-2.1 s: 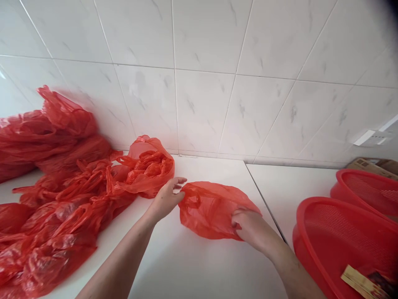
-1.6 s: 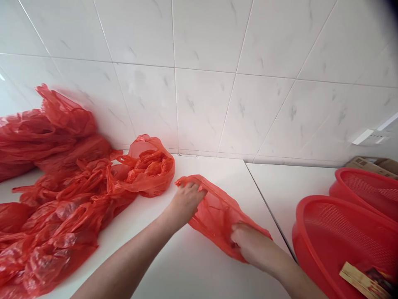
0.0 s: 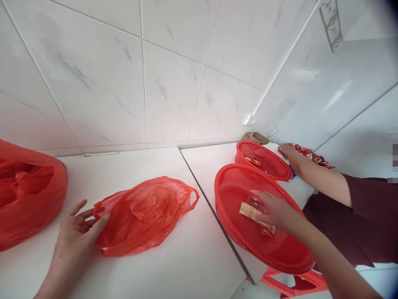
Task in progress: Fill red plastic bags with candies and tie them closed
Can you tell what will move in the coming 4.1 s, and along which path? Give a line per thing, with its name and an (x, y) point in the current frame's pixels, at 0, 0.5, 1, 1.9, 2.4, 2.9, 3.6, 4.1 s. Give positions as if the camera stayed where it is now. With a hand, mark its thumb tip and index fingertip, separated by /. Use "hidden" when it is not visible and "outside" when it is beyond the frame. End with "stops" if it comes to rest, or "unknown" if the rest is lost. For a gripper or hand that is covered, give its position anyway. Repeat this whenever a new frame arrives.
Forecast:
red plastic bag: (144, 216) (147, 217) (150, 218) (150, 215) (154, 216) (159, 218) (154, 219) (139, 197)
handful of candies with a yellow packet: (256, 215) (250, 211) (246, 198) (165, 210) (165, 210) (165, 210) (165, 210) hidden
right hand: (258, 220)/(250, 195) (260, 229)/(241, 197) (245, 201)/(237, 197) (192, 193)/(178, 181) unknown

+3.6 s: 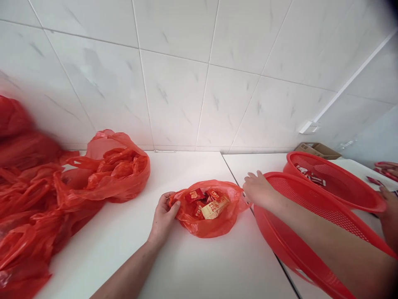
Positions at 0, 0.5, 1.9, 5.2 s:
red plastic bag: (207, 208) (212, 182) (204, 209) (71, 246)
left hand: (181, 199)/(177, 195) (171, 152)/(171, 156) (194, 177)/(193, 182) (140, 232)/(144, 218)
right hand: (244, 196)/(246, 195) (262, 128)/(264, 130) (207, 168)/(193, 172) (209, 207)/(204, 204)

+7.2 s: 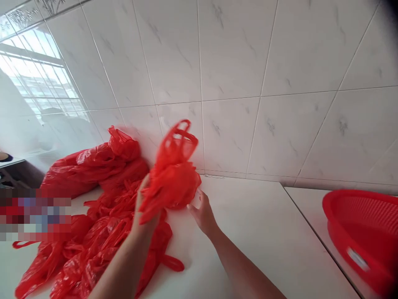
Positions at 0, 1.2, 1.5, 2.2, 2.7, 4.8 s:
red plastic bag: hidden (267, 223) (257, 243) (276, 241) (262, 242) (286, 297)
right hand: (191, 206)/(198, 190) (286, 254)/(293, 233) (288, 257)/(286, 255) (322, 272)/(326, 269) (285, 274)/(282, 261) outside/(295, 279)

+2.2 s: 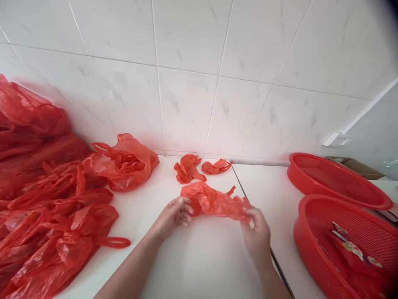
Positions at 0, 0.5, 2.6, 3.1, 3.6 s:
red plastic bag: (215, 203) (204, 207) (215, 240) (217, 230) (213, 226)
left hand: (183, 199)/(188, 201) (198, 209)/(203, 214) (191, 240)/(208, 222) (206, 229)/(211, 232) unknown
right hand: (240, 218)/(243, 215) (217, 225)/(217, 217) (233, 241)/(223, 227) (242, 212)/(232, 214) (233, 201)/(230, 197)

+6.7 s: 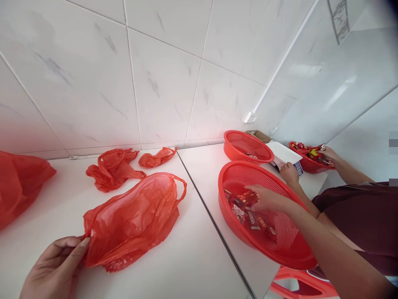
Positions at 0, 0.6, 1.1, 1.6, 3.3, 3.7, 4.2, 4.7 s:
red plastic bag: (132, 221) (133, 221) (132, 221) (142, 224) (147, 229) (142, 234) (147, 231) (145, 233)
handful of red and white wrapped candies: (244, 199) (239, 196) (229, 195) (248, 186) (151, 224) (151, 224) (151, 224) (145, 225)
small dark wrapped candy: hidden hidden hidden hidden hidden (157, 220) (157, 220) (149, 233)
left hand: (92, 243)/(80, 244) (93, 243)/(82, 243) (92, 244)/(81, 243) (100, 247)/(90, 248) (97, 241)/(88, 246) (95, 244)/(86, 249) (95, 243)/(88, 249) (94, 244)/(92, 243)
right hand: (253, 207)/(244, 187) (240, 205)/(234, 198) (224, 203)/(225, 200) (246, 190)/(247, 189) unknown

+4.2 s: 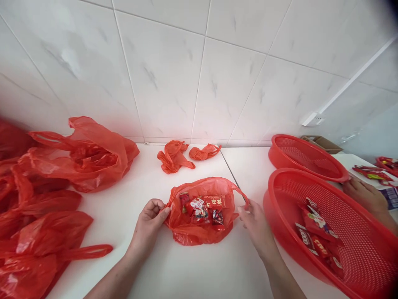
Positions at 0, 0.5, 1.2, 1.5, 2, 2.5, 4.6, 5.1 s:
red plastic bag: (202, 211) (207, 212) (233, 209) (230, 217) (223, 217) (221, 216) (208, 220) (153, 221)
small dark wrapped candy: (218, 218) (211, 211) hidden hidden hidden hidden hidden hidden
left hand: (170, 207)/(164, 210) (170, 207)/(166, 206) (173, 172)/(173, 146) (180, 171)/(187, 172) (223, 199)/(224, 188) (205, 185)/(198, 192) (212, 236)/(206, 200) (133, 213)/(138, 203)
right hand: (238, 206)/(243, 201) (260, 196)/(261, 197) (294, 151)/(294, 142) (283, 150)/(263, 154) (220, 173)/(219, 196) (220, 190)/(206, 179) (211, 219)/(208, 220) unknown

